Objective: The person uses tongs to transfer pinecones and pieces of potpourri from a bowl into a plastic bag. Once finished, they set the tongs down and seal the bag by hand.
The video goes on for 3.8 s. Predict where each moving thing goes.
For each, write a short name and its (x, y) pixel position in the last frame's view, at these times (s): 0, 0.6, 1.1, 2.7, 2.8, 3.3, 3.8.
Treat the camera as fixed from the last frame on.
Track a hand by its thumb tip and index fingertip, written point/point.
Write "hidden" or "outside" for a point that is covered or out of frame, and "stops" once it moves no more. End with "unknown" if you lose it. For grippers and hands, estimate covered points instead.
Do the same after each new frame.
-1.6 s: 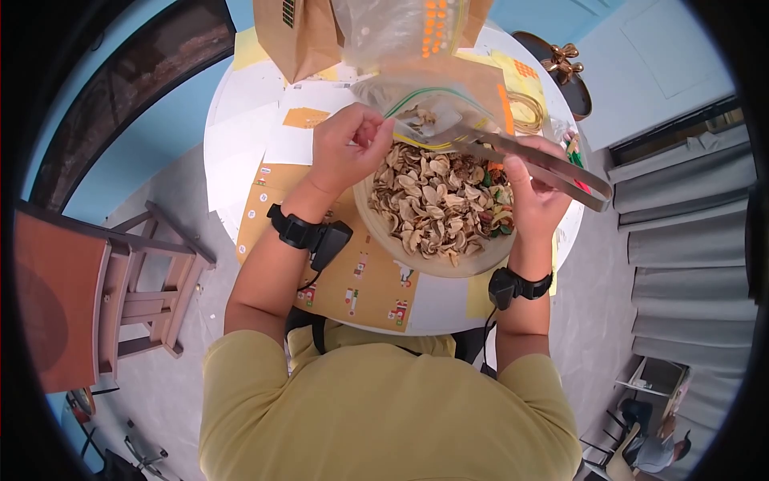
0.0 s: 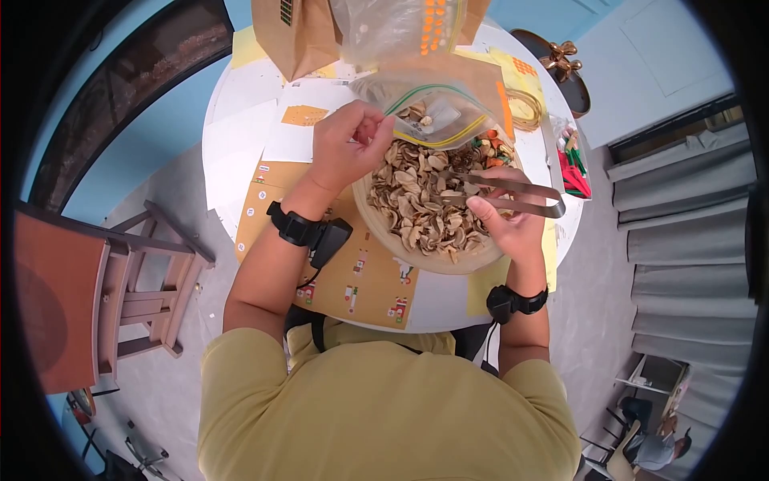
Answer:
metal tongs: (514, 196) (502, 208) (529, 216) (520, 219) (522, 220) (550, 178) (537, 196)
right hand: (470, 201)/(485, 176) (458, 206)/(474, 184) (478, 208)/(495, 183) (484, 218)/(499, 196) (486, 218)/(502, 195) (523, 176)/(550, 152) (525, 184)/(532, 181)

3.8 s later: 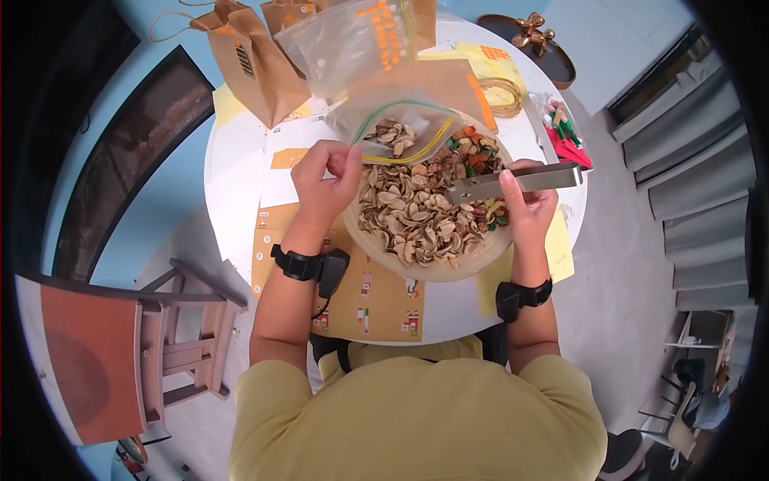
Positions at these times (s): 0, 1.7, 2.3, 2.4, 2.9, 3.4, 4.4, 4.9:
metal tongs: (519, 183) (504, 194) (523, 155) (491, 127) (533, 193) (527, 206) (524, 202) (529, 196)
right hand: (503, 174)/(510, 169) (461, 200)/(469, 199) (474, 153)/(490, 138) (447, 134)/(463, 112) (494, 194)/(510, 176) (493, 205)/(506, 191) (495, 201)/(502, 193) (499, 193)/(502, 191)

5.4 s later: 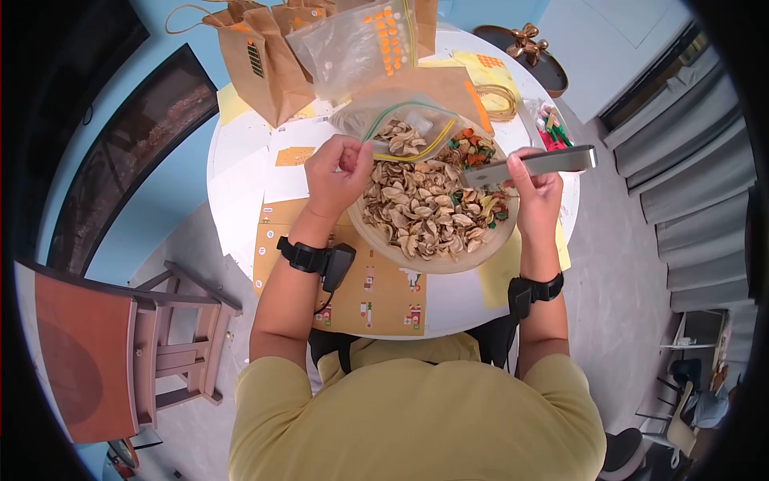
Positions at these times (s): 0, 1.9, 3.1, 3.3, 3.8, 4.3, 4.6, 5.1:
metal tongs: (531, 166) (538, 194) (537, 176) (550, 192) (519, 184) (518, 189) (533, 192) (503, 196)
right hand: (509, 156)/(510, 155) (525, 182)/(524, 187) (524, 162)/(526, 162) (541, 177)/(540, 180) (509, 171)/(510, 178) (512, 174)/(511, 181) (532, 175)/(528, 184) (504, 178)/(501, 185)

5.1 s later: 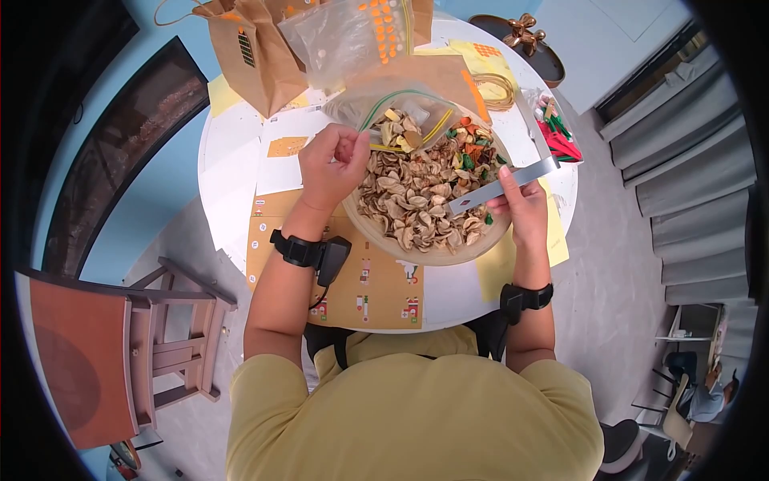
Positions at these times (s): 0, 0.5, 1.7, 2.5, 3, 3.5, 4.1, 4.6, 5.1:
metal tongs: (502, 186) (500, 188) (498, 104) (541, 235) (527, 229) (525, 226) (530, 189) (508, 159) (504, 146)
right hand: (503, 168)/(500, 175) (485, 186)/(490, 177) (480, 97)/(492, 89) (524, 238)/(537, 219) (499, 237)/(512, 210) (498, 230)/(510, 206) (488, 187)/(501, 158) (474, 164)/(491, 132) (468, 151)/(484, 123)

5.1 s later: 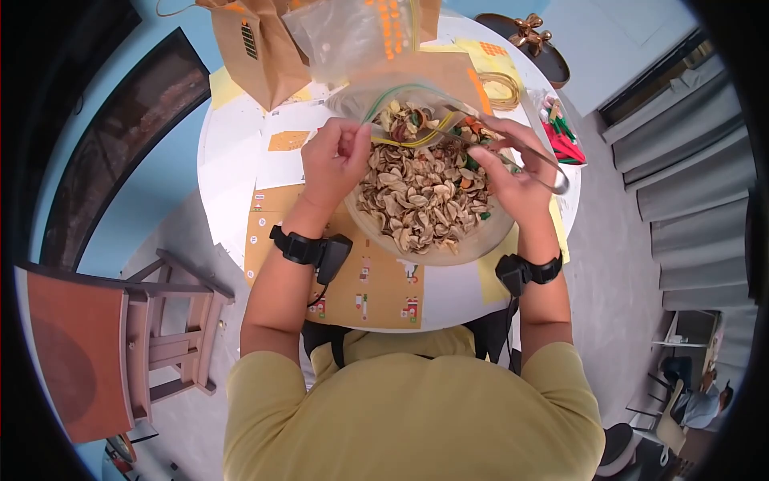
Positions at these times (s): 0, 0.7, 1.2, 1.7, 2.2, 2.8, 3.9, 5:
metal tongs: (511, 147) (534, 211) (546, 207) (522, 135) (541, 138) stops
clear zip bag with green and yellow seal: (402, 112) (401, 113) (402, 113) (401, 113) (401, 112) (411, 116) (405, 63) (402, 98)
left hand: (366, 127)/(358, 133) (368, 127)/(359, 133) (368, 128)/(359, 134) (368, 129)/(359, 134) (369, 128)/(360, 134) (386, 136)/(380, 134) (387, 74)/(382, 74) (371, 139)/(351, 92)
right hand: (474, 150)/(491, 123) (518, 215)/(524, 208) (533, 206)/(544, 193) (493, 135)/(517, 106) (560, 135)/(548, 126) (561, 134)/(549, 134) stops

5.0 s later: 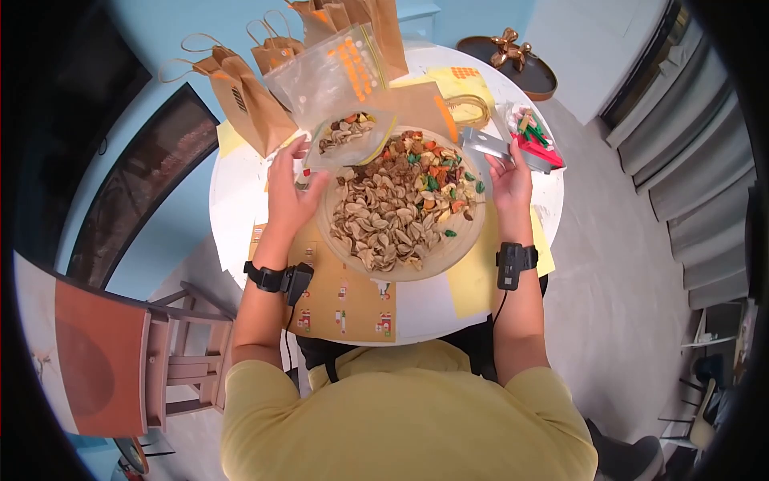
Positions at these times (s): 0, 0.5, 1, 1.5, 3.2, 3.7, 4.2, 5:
metal tongs: (505, 150) (518, 154) (524, 173) (507, 182) (429, 263) (433, 266) (437, 259) (438, 227)
left hand: (329, 175)/(307, 139) (317, 172)/(307, 166) (313, 171)/(308, 170) (313, 171)/(308, 170) (314, 172)/(309, 170) (314, 172)/(309, 170) (314, 172)/(309, 171) (314, 175)/(309, 176)
right hand: (514, 142)/(507, 144) (529, 140)/(520, 144) (525, 158)/(527, 163) (508, 168)/(508, 169) (410, 274)/(416, 250) (414, 269)/(421, 254) (417, 266)/(427, 248) (410, 233)/(418, 208)

